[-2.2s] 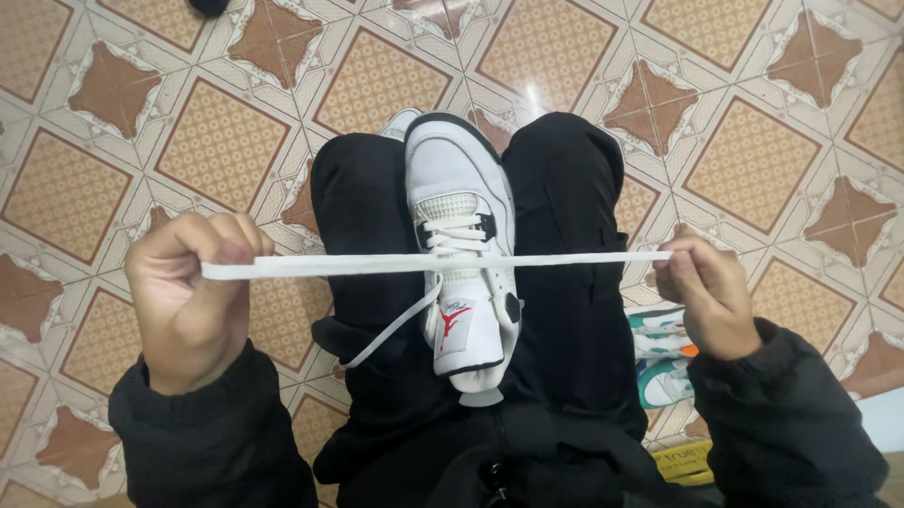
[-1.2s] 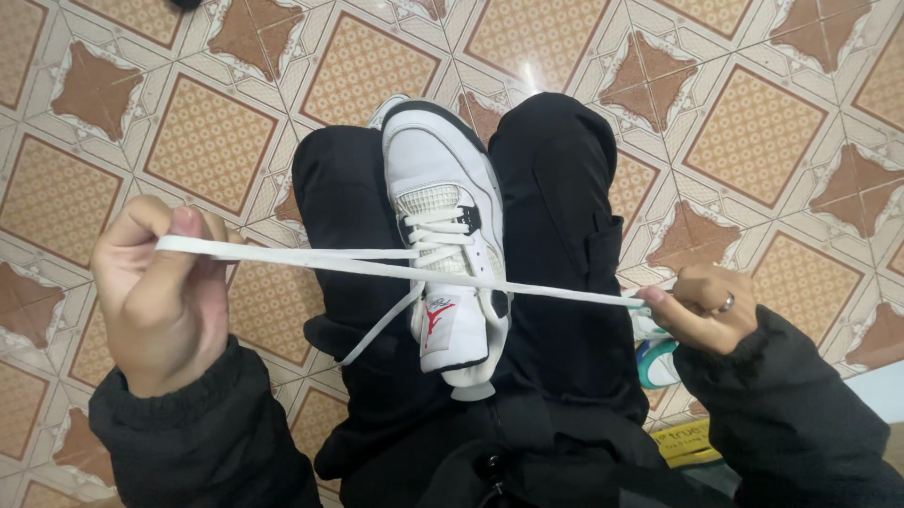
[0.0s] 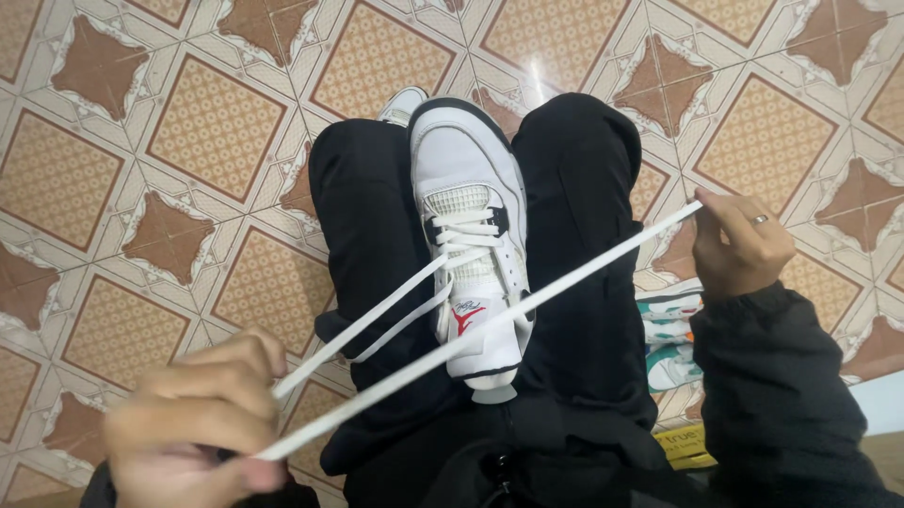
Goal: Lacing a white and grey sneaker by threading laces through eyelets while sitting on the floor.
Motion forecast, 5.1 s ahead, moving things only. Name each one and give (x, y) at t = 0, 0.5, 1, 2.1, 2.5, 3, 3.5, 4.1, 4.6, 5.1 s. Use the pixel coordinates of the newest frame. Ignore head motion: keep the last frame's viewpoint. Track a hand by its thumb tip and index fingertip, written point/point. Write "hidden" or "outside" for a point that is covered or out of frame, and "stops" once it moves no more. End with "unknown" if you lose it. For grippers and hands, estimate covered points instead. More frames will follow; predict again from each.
white shoelace: (431, 360) (402, 278) (350, 273) (480, 249) (484, 245) (492, 231) (488, 230) (482, 233) (477, 232) (452, 265)
white and grey sneaker: (469, 240) (469, 240) (469, 240) (475, 225) (480, 222) (483, 224) (482, 226) (477, 228) (473, 231) (475, 237)
left hand: (286, 480)/(287, 455) (97, 417)/(168, 398) (54, 326)/(70, 350) (504, 292)/(506, 283) (511, 266)/(511, 252) (509, 253)/(508, 252) (500, 260)/(496, 256) (502, 257)/(491, 264) (495, 274)/(484, 285) (455, 332)/(451, 349)
right hand: (707, 187)/(696, 194) (691, 166)/(689, 162) (541, 219)/(543, 214) (521, 234)/(536, 233) (520, 237)/(529, 235) (525, 252)/(530, 233) (510, 294)/(523, 244) (516, 288)/(517, 255) (517, 269)/(510, 254) (517, 267)/(514, 253)

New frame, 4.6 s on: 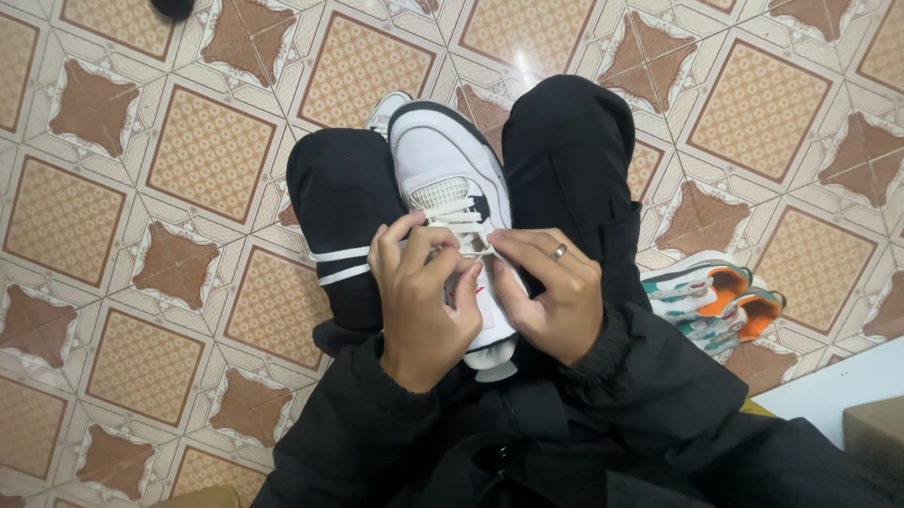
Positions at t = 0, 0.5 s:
white shoelace: (455, 226) (432, 260)
left hand: (478, 266)/(468, 277) (442, 326)/(439, 342)

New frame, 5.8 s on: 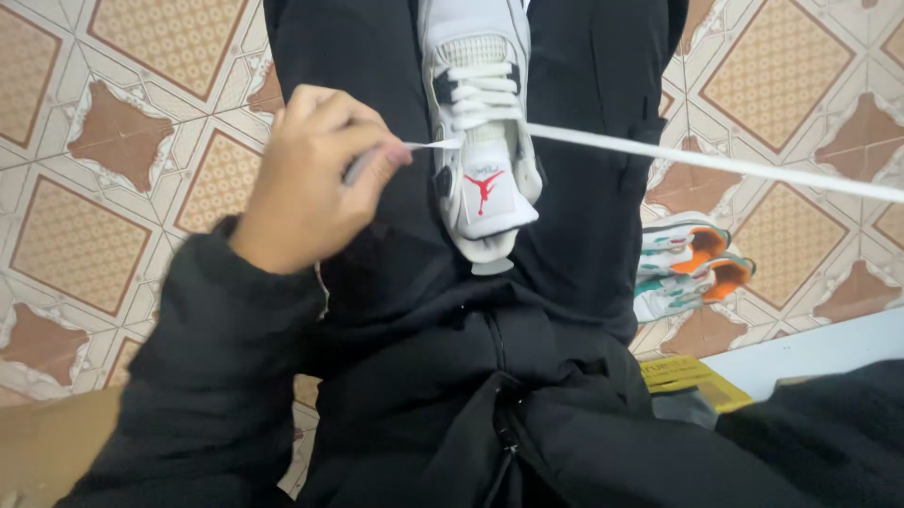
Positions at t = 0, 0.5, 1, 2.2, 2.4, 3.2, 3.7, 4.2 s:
white shoelace: (497, 116) (495, 119) (493, 122) (484, 99) (485, 102) (473, 117) (470, 115) (478, 113)

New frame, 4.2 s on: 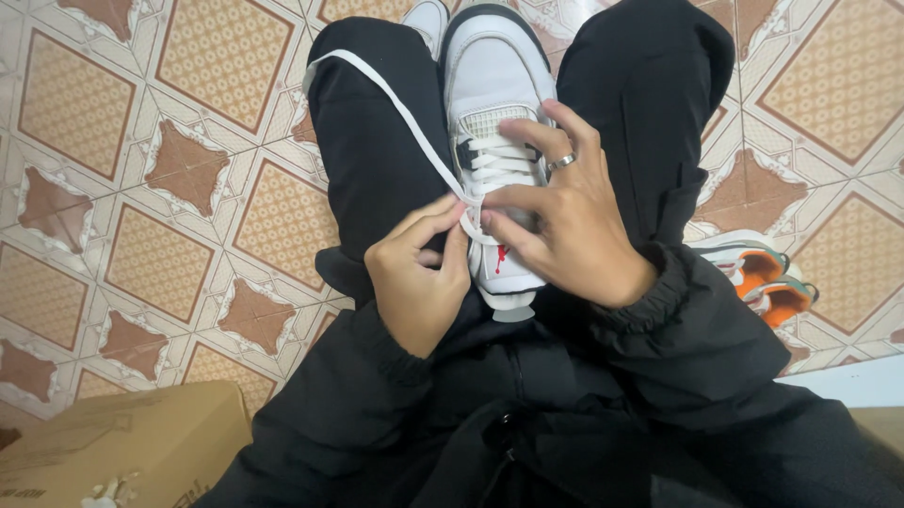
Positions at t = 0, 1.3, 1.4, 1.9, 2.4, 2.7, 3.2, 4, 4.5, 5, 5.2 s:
white shoelace: (489, 181) (488, 177) (488, 177) (497, 184) (498, 184) (501, 185) (504, 180) (505, 200) (515, 185) (508, 197) (504, 176)
left hand: (461, 219)/(465, 203) (473, 206)/(469, 201) (471, 204)/(467, 196) (456, 202)/(455, 190) (465, 206)/(463, 199) (468, 206)/(467, 195) (473, 203)/(470, 193) (462, 203)/(456, 193) (457, 199)/(455, 188) (464, 198)/(471, 192) (461, 200)/(466, 191)
right hand: (481, 212)/(486, 209) (487, 207)/(502, 209) (495, 202)/(503, 212) (529, 224)/(540, 222) (591, 228)/(597, 225) (649, 231)/(656, 229) (608, 259)/(617, 254) (578, 303)/(611, 250) (586, 247)/(592, 218) (559, 228)/(562, 212) (535, 216)/(536, 204)

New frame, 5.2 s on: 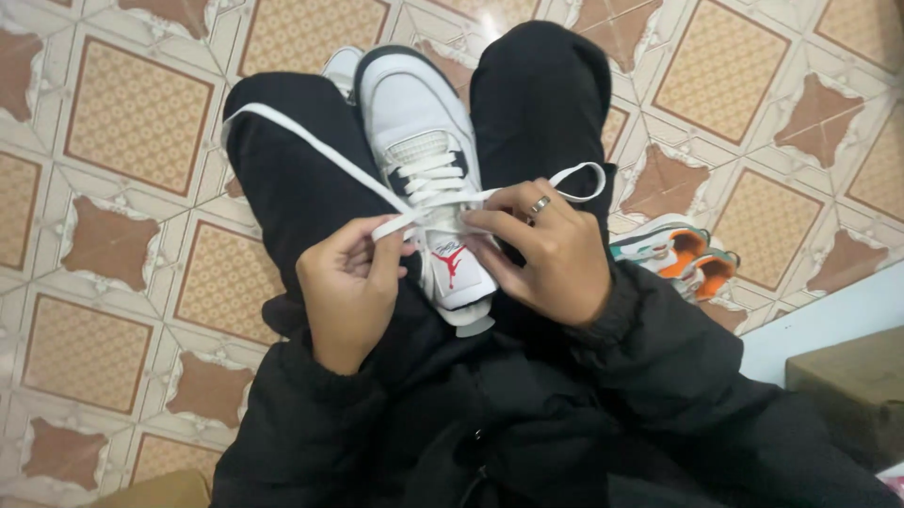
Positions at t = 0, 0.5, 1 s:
white shoelace: (435, 200) (432, 220) (433, 224)
left hand: (398, 229)/(403, 220) (383, 229)/(394, 209) (369, 234)/(380, 232)
right hand: (469, 232)/(468, 221) (480, 216)/(493, 228) (507, 212)/(517, 221)

